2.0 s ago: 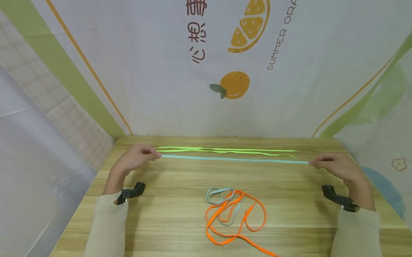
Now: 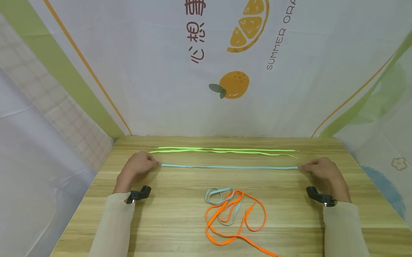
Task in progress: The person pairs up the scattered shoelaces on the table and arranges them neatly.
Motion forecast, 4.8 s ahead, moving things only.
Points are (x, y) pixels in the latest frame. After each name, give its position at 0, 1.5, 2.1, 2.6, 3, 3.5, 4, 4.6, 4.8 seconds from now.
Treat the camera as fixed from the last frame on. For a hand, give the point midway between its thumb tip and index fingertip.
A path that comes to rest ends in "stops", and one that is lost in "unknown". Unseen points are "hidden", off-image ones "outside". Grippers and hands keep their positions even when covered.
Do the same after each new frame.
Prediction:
light blue shoelace: (222, 200) (222, 200) (222, 200) (222, 200) (222, 200) (226, 200) (226, 199) (226, 195) (226, 192)
left hand: (155, 167) (153, 160) (183, 162) (203, 178) (214, 195) (216, 204) (214, 204) (211, 199) (208, 197)
right hand: (302, 167) (304, 161) (280, 157) (251, 170) (237, 183) (231, 195) stops

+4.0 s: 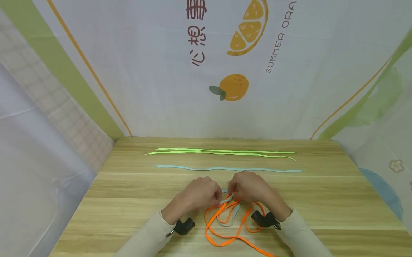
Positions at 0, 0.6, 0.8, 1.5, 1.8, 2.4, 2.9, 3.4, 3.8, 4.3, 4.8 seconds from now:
light blue shoelace: (225, 200) (225, 196) (225, 193) (226, 185) (227, 182) (227, 175) (227, 170) (229, 167) (230, 164) (232, 164) (236, 164)
left hand: (214, 205) (210, 199) (208, 197) (203, 187) (199, 183) (193, 176) (186, 172) (178, 168) (173, 164) (168, 162) (165, 162)
right hand: (231, 197) (230, 197) (231, 194) (243, 189) (249, 185) (266, 177) (277, 172) (285, 170) (293, 169) (302, 169) (309, 169)

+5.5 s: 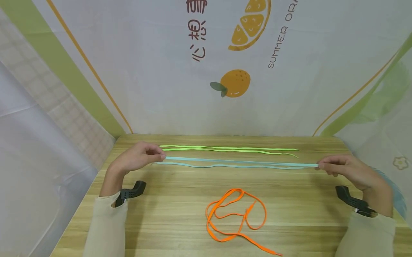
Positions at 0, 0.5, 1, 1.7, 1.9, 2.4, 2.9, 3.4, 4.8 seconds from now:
light blue shoelace: (239, 162) (240, 163) (238, 165) (233, 168) (232, 169) stops
left hand: (161, 159) (158, 158) (157, 159) (155, 166) (155, 167) (154, 167) (151, 167) (148, 165) (181, 156)
right hand: (318, 168) (320, 169) (317, 171) (307, 173) (305, 174) (303, 171) (302, 172) (303, 172) (278, 162)

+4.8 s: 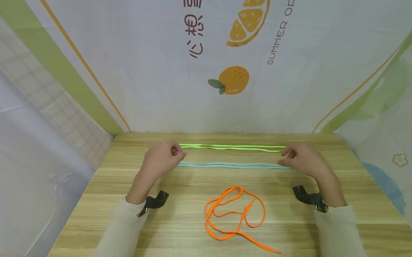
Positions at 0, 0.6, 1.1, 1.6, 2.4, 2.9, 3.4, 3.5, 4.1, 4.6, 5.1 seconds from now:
orange shoelace: (224, 193) (224, 193) (224, 193) (226, 190) (236, 182) (240, 191) (238, 193) (239, 192) (240, 190) (239, 186) (239, 185)
left hand: (179, 155) (210, 193) (209, 204) (213, 198) (228, 190) (218, 202) (200, 203) (194, 202) (173, 194) (156, 186) (147, 184)
right hand: (277, 160) (247, 180) (245, 193) (246, 188) (242, 184) (258, 192) (278, 190) (284, 190) (302, 192) (314, 190) (324, 190)

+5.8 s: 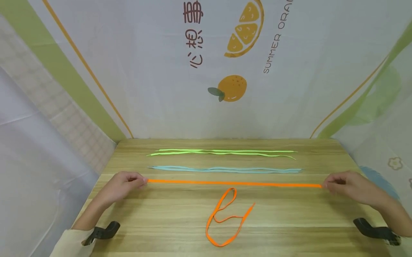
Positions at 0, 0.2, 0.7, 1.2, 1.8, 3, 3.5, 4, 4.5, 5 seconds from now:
orange shoelace: (210, 218) (210, 218) (210, 218) (210, 218) (210, 218) (210, 218) (210, 218) (217, 208) (214, 210) (215, 204)
left hand: (143, 183) (143, 183) (144, 183) (147, 184) (143, 183) (175, 196) (200, 215) (221, 240) (218, 245) (216, 240)
right hand: (322, 187) (321, 186) (320, 186) (314, 187) (313, 188) (274, 189) (246, 197) (233, 214) (237, 215) (247, 203)

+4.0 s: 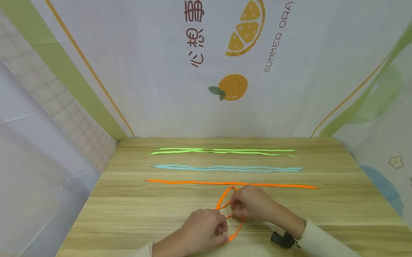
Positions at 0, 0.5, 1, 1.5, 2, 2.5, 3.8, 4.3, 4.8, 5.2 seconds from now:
orange shoelace: (218, 207) (215, 209) (215, 203) (225, 189) (225, 190) (224, 191) (218, 195) (218, 196) (224, 182) (225, 180)
left hand: (222, 239) (219, 243) (217, 238) (238, 221) (244, 219) (242, 216) (165, 189) (131, 176) (114, 174) (115, 171)
right hand: (233, 213) (237, 213) (248, 202) (257, 202) (267, 205) (273, 206) (291, 207) (309, 203) (332, 192) (337, 188)

